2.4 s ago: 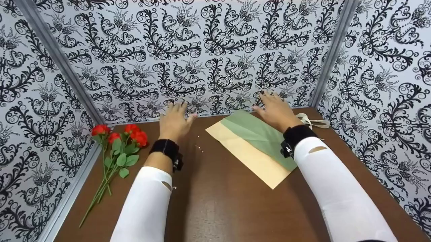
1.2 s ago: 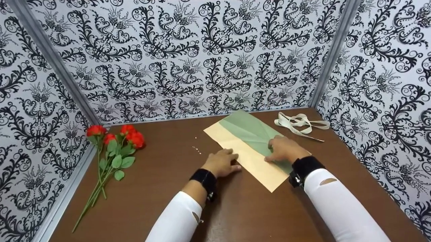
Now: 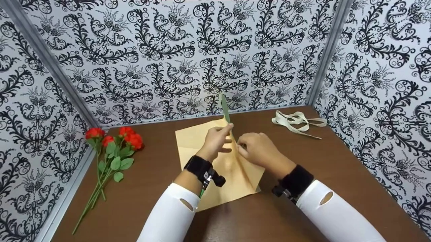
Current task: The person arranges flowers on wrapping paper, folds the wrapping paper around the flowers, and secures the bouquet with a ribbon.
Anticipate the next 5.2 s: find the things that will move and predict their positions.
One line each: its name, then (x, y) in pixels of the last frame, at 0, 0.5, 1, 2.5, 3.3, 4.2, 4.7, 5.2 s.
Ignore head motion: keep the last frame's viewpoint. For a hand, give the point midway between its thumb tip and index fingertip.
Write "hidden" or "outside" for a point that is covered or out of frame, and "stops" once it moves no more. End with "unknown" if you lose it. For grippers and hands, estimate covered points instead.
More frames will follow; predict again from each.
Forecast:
green and tan wrapping paper: (228, 165) (230, 167) (250, 129) (223, 168) (225, 169) (221, 168) stops
left hand: (231, 129) (234, 138) (228, 104) (199, 160) (199, 171) (203, 170) (206, 172) (207, 172)
right hand: (241, 149) (238, 157) (279, 128) (263, 165) (259, 165) (256, 158) (254, 162) (255, 161)

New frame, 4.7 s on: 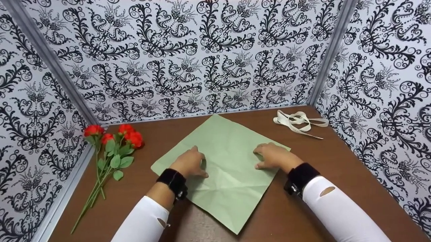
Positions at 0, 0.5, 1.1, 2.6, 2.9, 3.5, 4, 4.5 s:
red rose with leafy stem: (120, 161) (120, 161) (120, 161) (120, 161) (120, 161) (120, 161) (121, 154) (161, 130)

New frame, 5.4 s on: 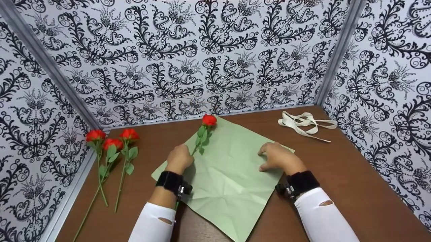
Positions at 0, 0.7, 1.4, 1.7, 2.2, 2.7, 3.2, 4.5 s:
red rose with leafy stem: (196, 149) (214, 149) (218, 148) (218, 149) (221, 148) stops
red rose with leafy stem: (125, 167) (125, 167) (125, 167) (125, 167) (125, 167) (125, 167) (125, 167) (146, 162)
left hand: (191, 159) (214, 164) (220, 164) (220, 164) (219, 162) (164, 151) (120, 172) (147, 176)

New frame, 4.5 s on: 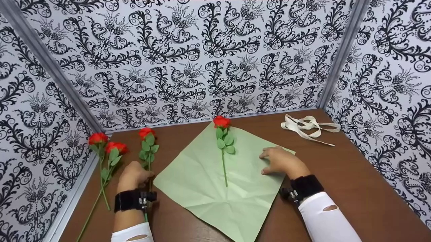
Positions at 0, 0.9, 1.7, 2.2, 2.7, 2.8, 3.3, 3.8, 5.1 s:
red rose with leafy stem: (150, 165) (188, 147) (220, 152) stops
red rose with leafy stem: (101, 171) (101, 171) (101, 171) (101, 171) (101, 171) (101, 171) (100, 171) (105, 168) (215, 145)
left hand: (149, 180) (191, 161) (221, 161) (175, 149) (110, 179) (105, 181) (97, 184) (101, 179) (213, 159)

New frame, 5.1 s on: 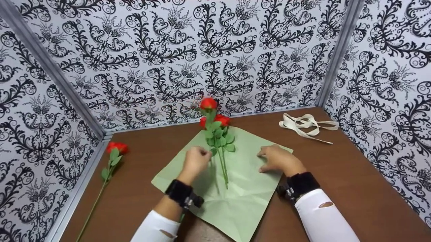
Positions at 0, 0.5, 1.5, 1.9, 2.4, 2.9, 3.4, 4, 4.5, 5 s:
red rose with leafy stem: (211, 144) (217, 145) stops
red rose with long leafy stem: (100, 192) (100, 192) (100, 192) (100, 192) (105, 180) (124, 167) (192, 158) (214, 154) stops
left hand: (211, 158) (219, 160) (137, 162) (110, 177) (104, 185) (127, 174) (191, 155) (214, 156) (214, 156) (200, 170)

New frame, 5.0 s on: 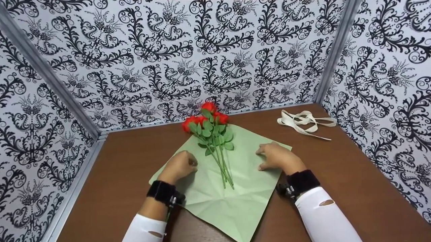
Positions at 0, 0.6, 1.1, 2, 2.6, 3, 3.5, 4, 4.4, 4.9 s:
left hand: (198, 169) (191, 177) (190, 178) (187, 180) (186, 181) (188, 179) (192, 175) (206, 185) (202, 190) (205, 200)
right hand: (259, 163) (259, 163) (256, 174) (260, 198) (261, 193) (258, 190) (259, 179) (258, 182) (252, 183) (240, 195)

